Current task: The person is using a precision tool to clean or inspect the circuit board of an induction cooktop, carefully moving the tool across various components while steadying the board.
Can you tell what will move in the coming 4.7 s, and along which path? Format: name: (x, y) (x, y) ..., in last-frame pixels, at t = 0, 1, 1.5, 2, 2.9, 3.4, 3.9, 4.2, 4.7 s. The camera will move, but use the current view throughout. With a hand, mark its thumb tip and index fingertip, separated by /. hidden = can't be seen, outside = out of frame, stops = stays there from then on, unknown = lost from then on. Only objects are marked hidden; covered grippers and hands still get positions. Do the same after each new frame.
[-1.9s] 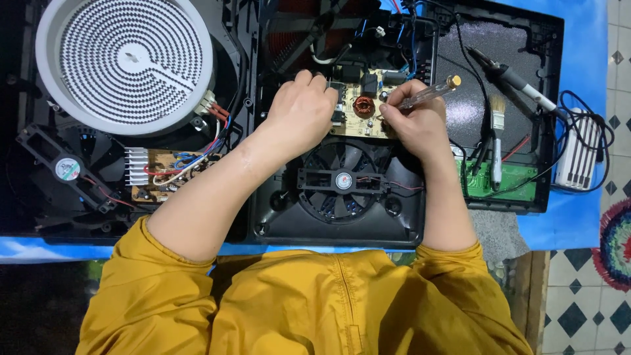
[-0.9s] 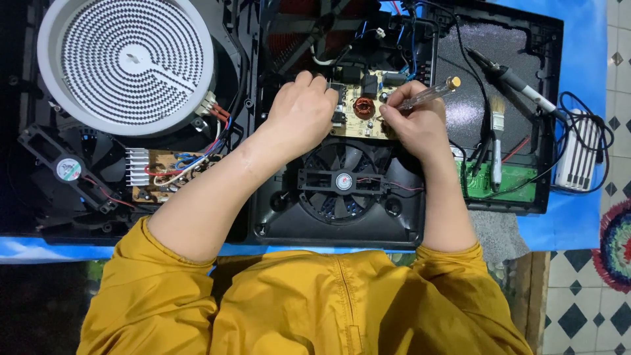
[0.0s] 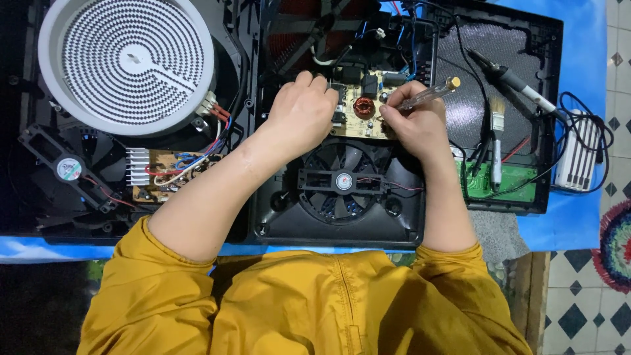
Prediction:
clear-handled tester screwdriver with yellow cap: (425, 97) (426, 96) (425, 96) (425, 96) (425, 96) (425, 95) (425, 96) (417, 115) (408, 128)
right hand: (382, 111)/(390, 109) (382, 113)/(389, 111) (381, 113)/(389, 111) (381, 113)/(388, 110) (380, 113)/(388, 110) (380, 113)/(388, 111) (380, 114)/(388, 112) (376, 118)/(380, 112) (373, 121)/(374, 114)

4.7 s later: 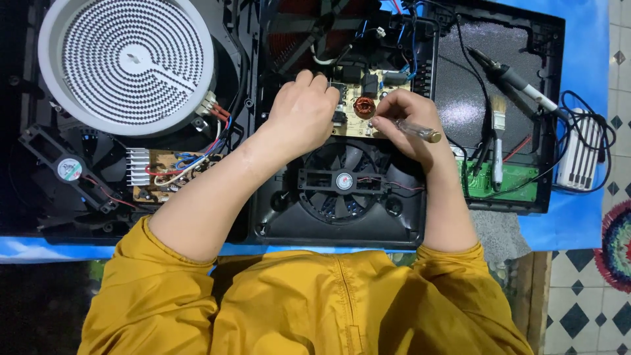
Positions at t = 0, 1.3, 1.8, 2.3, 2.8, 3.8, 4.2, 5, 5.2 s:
clear-handled tester screwdriver with yellow cap: (409, 128) (413, 125) (412, 125) (424, 110) (433, 106) (429, 106) (426, 111) (432, 102) (430, 106)
right hand: (374, 122)/(375, 114) (373, 119)/(375, 114) (374, 120)/(375, 112) (380, 108)/(387, 108) (389, 99)/(389, 109) (383, 120)/(392, 115) (374, 122)/(382, 120) (388, 111)/(399, 106) (386, 114)/(399, 106)

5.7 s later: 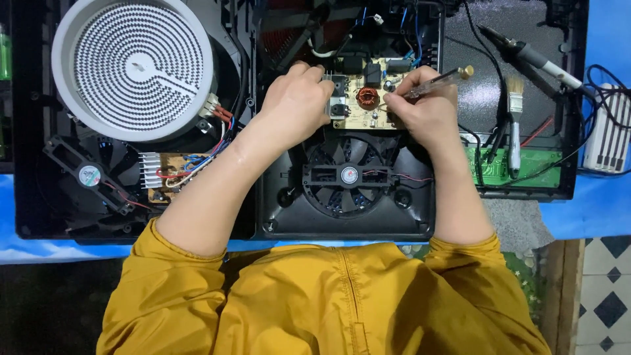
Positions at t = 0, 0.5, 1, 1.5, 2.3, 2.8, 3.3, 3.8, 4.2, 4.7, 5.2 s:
clear-handled tester screwdriver with yellow cap: (432, 85) (431, 83) (433, 83) (435, 85) (424, 100) (431, 86) (430, 89) (428, 96) (432, 92) (428, 91) (426, 90)
right hand: (390, 97)/(399, 95) (389, 95)/(399, 96) (390, 93)/(400, 95) (392, 89)/(403, 88) (391, 96)/(399, 100) (390, 97)/(399, 98) (391, 95)/(403, 100) (389, 96)/(400, 100) (385, 102)/(395, 99) (388, 111)/(393, 108) (388, 112)/(394, 110)

